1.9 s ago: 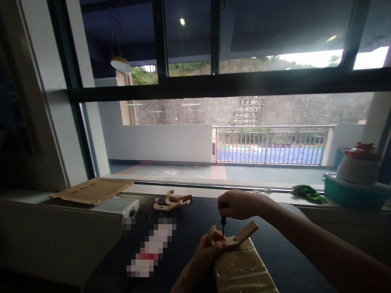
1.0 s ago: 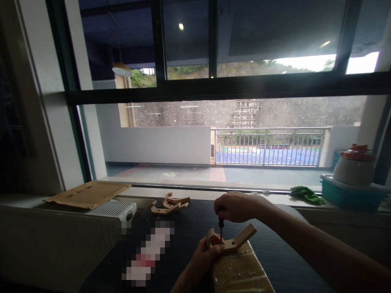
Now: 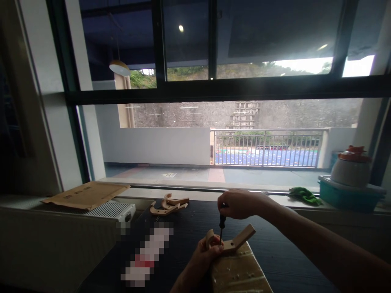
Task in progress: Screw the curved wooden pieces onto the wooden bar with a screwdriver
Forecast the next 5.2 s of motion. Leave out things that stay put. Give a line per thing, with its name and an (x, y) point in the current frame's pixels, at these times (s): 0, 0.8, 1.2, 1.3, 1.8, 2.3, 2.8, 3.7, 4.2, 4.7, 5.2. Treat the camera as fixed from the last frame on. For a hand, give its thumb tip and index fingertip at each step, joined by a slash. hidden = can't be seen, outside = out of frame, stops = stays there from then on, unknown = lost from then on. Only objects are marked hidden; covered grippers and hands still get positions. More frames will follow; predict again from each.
right hand: (220, 215)/(221, 213) (222, 216)/(221, 219) (220, 219)/(221, 218) (222, 219)/(220, 219) (222, 222)/(220, 220) (219, 219)/(221, 217) (220, 217)/(220, 217) (223, 221)/(219, 218) (223, 223)/(220, 222) stops

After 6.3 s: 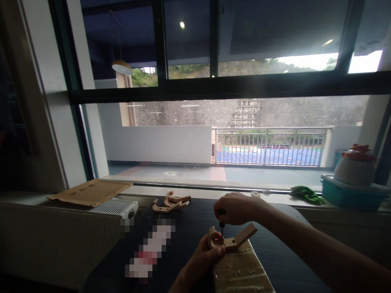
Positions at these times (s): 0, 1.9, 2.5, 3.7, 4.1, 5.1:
right hand: (222, 219)/(219, 220) (215, 216)/(216, 209) stops

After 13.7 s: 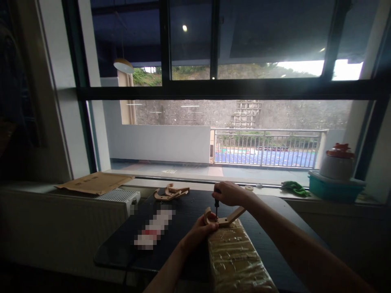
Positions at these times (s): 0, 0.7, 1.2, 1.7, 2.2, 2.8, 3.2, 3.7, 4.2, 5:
black-handled screwdriver: (217, 203) (217, 204) (217, 197) (217, 187) (217, 186) (216, 185) stops
curved wooden hook piece: (223, 221) (220, 222) (220, 214) (220, 200) stops
plastic-wrapped wooden bar: (236, 257) (236, 257) (232, 241) (228, 221) stops
left hand: (218, 225)/(216, 220) (213, 259)/(204, 230) (235, 273)/(235, 253) (217, 208)/(212, 196) (218, 200)/(218, 194) (217, 201)/(216, 200) (217, 201)/(216, 198) stops
right hand: (213, 198)/(214, 194) (212, 196)/(215, 193) (213, 194)/(215, 190) (215, 183)/(216, 180) (216, 180)/(215, 180) (214, 180)/(213, 182) (217, 179)/(213, 179) stops

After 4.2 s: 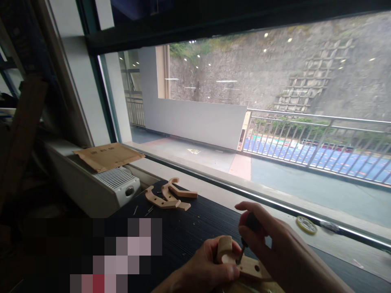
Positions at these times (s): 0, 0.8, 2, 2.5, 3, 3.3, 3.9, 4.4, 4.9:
black-handled screwdriver: (246, 240) (247, 240) (248, 244) (248, 246) (253, 252) (251, 242) stops
right hand: (244, 228)/(236, 215) (250, 227)/(237, 217) (247, 229)/(249, 240) (245, 233)/(246, 237) (250, 240)/(245, 238) (243, 223)/(255, 238) (242, 223)/(253, 236) (244, 228)/(249, 236) (246, 228)/(251, 239)

